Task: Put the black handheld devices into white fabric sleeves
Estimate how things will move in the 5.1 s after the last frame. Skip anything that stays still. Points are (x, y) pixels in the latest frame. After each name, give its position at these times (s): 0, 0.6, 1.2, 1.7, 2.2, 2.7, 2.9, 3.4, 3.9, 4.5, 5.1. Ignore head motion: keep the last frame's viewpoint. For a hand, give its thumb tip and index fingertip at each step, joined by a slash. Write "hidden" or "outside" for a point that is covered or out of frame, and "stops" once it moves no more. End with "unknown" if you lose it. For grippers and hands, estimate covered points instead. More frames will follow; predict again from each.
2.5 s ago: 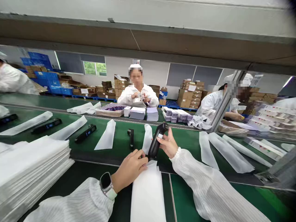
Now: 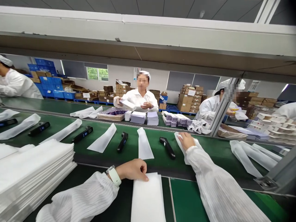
black handheld device: (167, 147) (171, 137) (153, 152) hidden hidden hidden hidden hidden hidden hidden hidden
black handheld device: (123, 142) (123, 142) (123, 142) (123, 142) (123, 142) (161, 140) (155, 146) hidden hidden hidden hidden
black handheld device: (82, 134) (82, 134) (82, 134) (82, 134) (82, 134) (82, 134) (82, 134) (82, 134) (82, 134) (140, 136) hidden
white fabric sleeve: (183, 147) (220, 154) (220, 154) (220, 154) (220, 154) (220, 154) (220, 154) (220, 154) (220, 154) hidden hidden
white fabric sleeve: (148, 199) (150, 199) (150, 200) (162, 187) (195, 143) (210, 153) stops
white fabric sleeve: hidden hidden hidden hidden (148, 198) (149, 195) (149, 196) (147, 189) (181, 149) (197, 154) (197, 154)
white fabric sleeve: hidden hidden hidden hidden hidden hidden hidden hidden (147, 189) (144, 185) (147, 198)
left hand: (149, 181)/(143, 176) (151, 176)/(146, 178) (150, 178)/(145, 178) (149, 155)/(150, 153) (146, 179)/(140, 177) (146, 175)/(148, 176) (147, 175)/(144, 176) (147, 157)/(142, 162) (146, 186)/(143, 179) (145, 177)/(145, 180) (145, 176)/(142, 177)
right hand: (178, 137)/(178, 136) (170, 133)/(175, 127) (153, 149)/(159, 136) (157, 154)/(154, 158) (180, 136)/(181, 133) (158, 139)/(162, 131) (156, 144)/(160, 132) (147, 168)/(145, 169) (179, 131)/(178, 131) (138, 144)/(139, 141) (158, 147)/(162, 130)

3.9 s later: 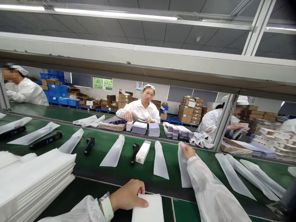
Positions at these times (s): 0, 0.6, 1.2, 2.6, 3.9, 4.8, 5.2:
black handheld device: (135, 154) (143, 149) (159, 164) hidden hidden hidden hidden
black handheld device: (89, 146) (89, 146) (89, 146) (89, 146) (159, 165) hidden hidden
white fabric sleeve: (185, 165) (203, 172) (203, 172) (203, 172) (203, 172) hidden hidden
white fabric sleeve: (148, 210) (145, 206) (148, 221) (175, 167) (224, 177) stops
white fabric sleeve: hidden hidden hidden outside outside (167, 209) (181, 164)
left hand: (147, 207)/(144, 197) (146, 195)/(146, 199) (146, 194)/(144, 196) (149, 200)/(144, 198) (144, 199)/(143, 204) (147, 169)/(146, 169) (145, 202)/(141, 198)
right hand: (182, 144)/(181, 144) (139, 156)/(140, 153) (161, 161)/(165, 143) (169, 147)/(170, 142) (155, 171)/(162, 147) (160, 161)/(161, 167) (177, 144)/(177, 142)

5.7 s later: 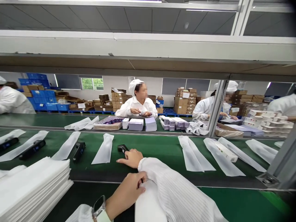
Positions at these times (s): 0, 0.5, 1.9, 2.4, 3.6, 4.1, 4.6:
black handheld device: (123, 150) (153, 141) hidden hidden hidden hidden hidden
black handheld device: (79, 152) (79, 152) (79, 152) (79, 152) (151, 167) (147, 163) hidden
white fabric sleeve: (149, 202) (151, 208) (183, 156) (222, 161) stops
white fabric sleeve: hidden hidden (149, 201) (148, 207) (152, 218) (154, 212) (157, 198)
left hand: (143, 188)/(145, 188) (145, 183)/(146, 186) (147, 194)/(144, 190) (149, 190)/(149, 195) (149, 189)/(148, 192) (151, 183)/(145, 186) (146, 164)/(143, 160)
right hand: (119, 162)/(125, 159) (151, 142)/(158, 129) (180, 136)/(180, 136) (114, 166)/(113, 156) (167, 150)/(171, 139) (149, 154)/(150, 148) (155, 165)/(153, 168)

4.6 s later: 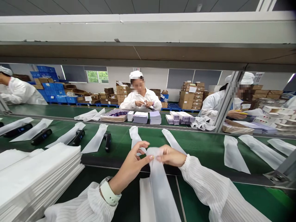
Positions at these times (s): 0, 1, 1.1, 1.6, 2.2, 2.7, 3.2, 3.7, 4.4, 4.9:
black handheld device: (108, 142) (108, 142) (108, 142) (134, 139) (151, 153) hidden hidden hidden hidden hidden
black handheld device: (78, 138) (78, 138) (78, 138) (78, 138) (78, 138) (78, 138) (78, 138) (78, 138) (157, 141) (159, 152)
white fabric sleeve: (161, 185) (178, 143) stops
white fabric sleeve: hidden (152, 193) (152, 193) (152, 196) (152, 203) (157, 188) (173, 147) (209, 149) stops
white fabric sleeve: hidden hidden hidden hidden hidden hidden (153, 187) (151, 189) (154, 193) (158, 193)
left hand: (151, 154)/(148, 150) (150, 176)/(152, 181) (150, 177)/(151, 183) (150, 177)/(150, 181) (150, 176)/(148, 178) (151, 153)/(147, 159) (151, 183)/(148, 178) (149, 178)/(147, 180) (150, 174)/(148, 178) (152, 170)/(150, 176)
right hand: (160, 155)/(158, 158) (153, 137)/(150, 131) (138, 145)/(135, 137) (138, 143)/(139, 138) (151, 149)/(156, 133) (154, 159)/(151, 166) (170, 127)/(171, 130) (125, 149)/(125, 144) (158, 144)/(164, 128) (156, 144)/(156, 140)

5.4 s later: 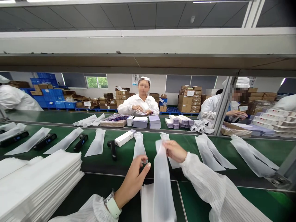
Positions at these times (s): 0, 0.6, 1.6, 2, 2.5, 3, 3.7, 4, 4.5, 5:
black handheld device: (112, 149) (112, 149) (161, 147) (151, 156) (151, 158) hidden hidden hidden hidden hidden
black handheld device: (80, 143) (80, 143) (80, 143) (80, 143) (80, 143) (80, 143) (80, 143) (130, 145) (153, 143) (153, 157)
white fabric sleeve: (163, 182) (215, 156) stops
white fabric sleeve: hidden (153, 201) (156, 209) (155, 207) (156, 196) (171, 181) (182, 151) stops
white fabric sleeve: hidden hidden hidden hidden hidden hidden (157, 203) (157, 210) (159, 205) (159, 205)
left hand: (149, 166)/(149, 166) (152, 182)/(150, 185) (152, 182)/(152, 186) (152, 181)/(148, 188) (151, 175)/(146, 181) (149, 169)/(147, 164) (153, 183)/(151, 189) (154, 184)/(155, 185) (152, 185)/(152, 186) (152, 182)/(150, 188)
right hand: (163, 143)/(162, 149) (127, 161)/(126, 153) (160, 151)/(163, 134) (152, 156)/(158, 138) (150, 153)/(151, 150) (163, 146)/(160, 148) (136, 156)/(133, 147) (134, 150)/(136, 147) (154, 148)/(159, 131) (151, 152)/(156, 142)

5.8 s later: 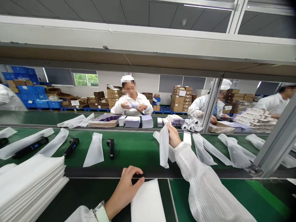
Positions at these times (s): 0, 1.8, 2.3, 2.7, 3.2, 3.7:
black handheld device: (111, 147) (150, 156) hidden hidden hidden hidden
black handheld device: (72, 147) (72, 147) (72, 147) (72, 147) (72, 147) (137, 142)
white fabric sleeve: (164, 146) (210, 149) stops
white fabric sleeve: (147, 202) hidden hidden (162, 151) (173, 148) (173, 148)
right hand: (166, 125)/(162, 129) (145, 168)/(148, 139) unknown

